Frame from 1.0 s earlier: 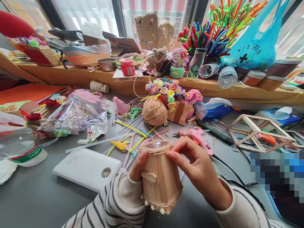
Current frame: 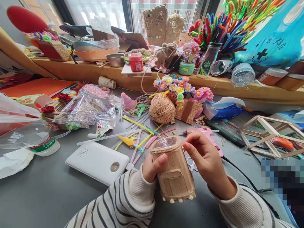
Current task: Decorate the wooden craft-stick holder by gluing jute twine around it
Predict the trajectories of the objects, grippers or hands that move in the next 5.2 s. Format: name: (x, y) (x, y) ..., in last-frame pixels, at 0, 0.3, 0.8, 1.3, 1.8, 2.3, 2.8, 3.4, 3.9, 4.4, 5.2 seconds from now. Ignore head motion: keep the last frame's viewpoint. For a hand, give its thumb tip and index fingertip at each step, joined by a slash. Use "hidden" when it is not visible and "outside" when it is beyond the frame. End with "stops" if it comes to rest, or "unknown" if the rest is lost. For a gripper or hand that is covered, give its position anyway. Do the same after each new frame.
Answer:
wooden craft-stick holder: (171, 169) (170, 167) (172, 170) (169, 170) (167, 167) (169, 171) (169, 182) (169, 182) (168, 182) (164, 183) (169, 165)
strand of jute twine: (181, 145) (181, 148) (184, 148) (179, 152) (181, 152) (183, 158) (182, 155) (181, 146) (179, 143) (181, 150) (183, 135)
right hand: (183, 143)/(185, 146) (180, 147)/(182, 149) (184, 147)/(186, 152) (179, 152)/(183, 156) (181, 151)/(186, 156) (182, 156)/(186, 160) (182, 154)/(186, 158) (182, 146)/(186, 151) (182, 144)/(183, 147) (184, 151)/(183, 153) (195, 134)/(190, 138)

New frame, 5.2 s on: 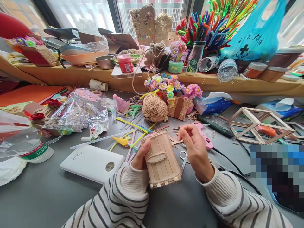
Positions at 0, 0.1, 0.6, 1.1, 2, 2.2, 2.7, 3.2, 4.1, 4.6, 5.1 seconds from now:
wooden craft-stick holder: (161, 160) (161, 157) (162, 152) (161, 158) (155, 136) (154, 136) (156, 143) stops
pink hot glue gun: (201, 132) (201, 132) (201, 132) (201, 132) (195, 129) (194, 129) (201, 115) (204, 115) (193, 126) stops
strand of jute twine: (173, 131) (172, 130) (165, 149) (167, 159) hidden hidden (162, 143) (163, 139) (166, 139) (163, 139) (162, 137)
left hand: (149, 138)/(162, 135) (151, 139)/(159, 134) (144, 137)/(152, 132) (150, 146)/(159, 134) (167, 147)/(145, 120) (165, 150)/(146, 122) (140, 140)/(147, 122) (143, 135)/(154, 123) (142, 140)/(151, 125) (145, 138)/(153, 124) (142, 136)/(151, 124)
right hand: (183, 129)/(180, 133) (185, 130)/(179, 133) (168, 152)/(178, 167) (170, 183)/(175, 183) unknown

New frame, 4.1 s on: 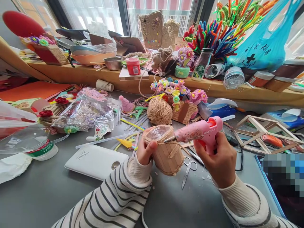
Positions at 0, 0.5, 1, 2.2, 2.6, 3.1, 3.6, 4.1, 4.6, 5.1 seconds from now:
left hand: (148, 143)/(157, 128) (152, 142)/(159, 128) (149, 139)/(157, 128) (147, 140)/(155, 128) (148, 139)/(157, 127) (145, 139)/(158, 128) stops

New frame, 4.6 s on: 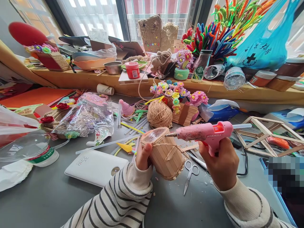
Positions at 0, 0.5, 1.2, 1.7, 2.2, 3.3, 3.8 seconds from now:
pink hot glue gun: (206, 133) (206, 132) (207, 131) (207, 130) (207, 130) (206, 130) (211, 123)
left hand: (146, 143)/(156, 131) (144, 142)/(156, 131) (144, 142)/(156, 131) (144, 142)/(155, 131) (144, 142)/(157, 131) (144, 142)/(157, 131) (137, 137)/(160, 132)
right hand: (200, 140)/(208, 143) (201, 139)/(208, 144) (202, 138)/(209, 145) (202, 137)/(209, 144) (201, 137)/(209, 144) (202, 137)/(208, 143) (204, 130)/(211, 137)

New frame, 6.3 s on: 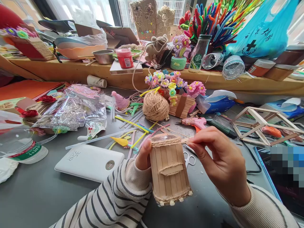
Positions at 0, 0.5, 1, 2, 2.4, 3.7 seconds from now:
right hand: (190, 143)/(190, 146) (189, 142)/(189, 146) (189, 143)/(189, 147) (188, 143)/(187, 147) (190, 142)/(185, 144) (184, 149)/(179, 139)

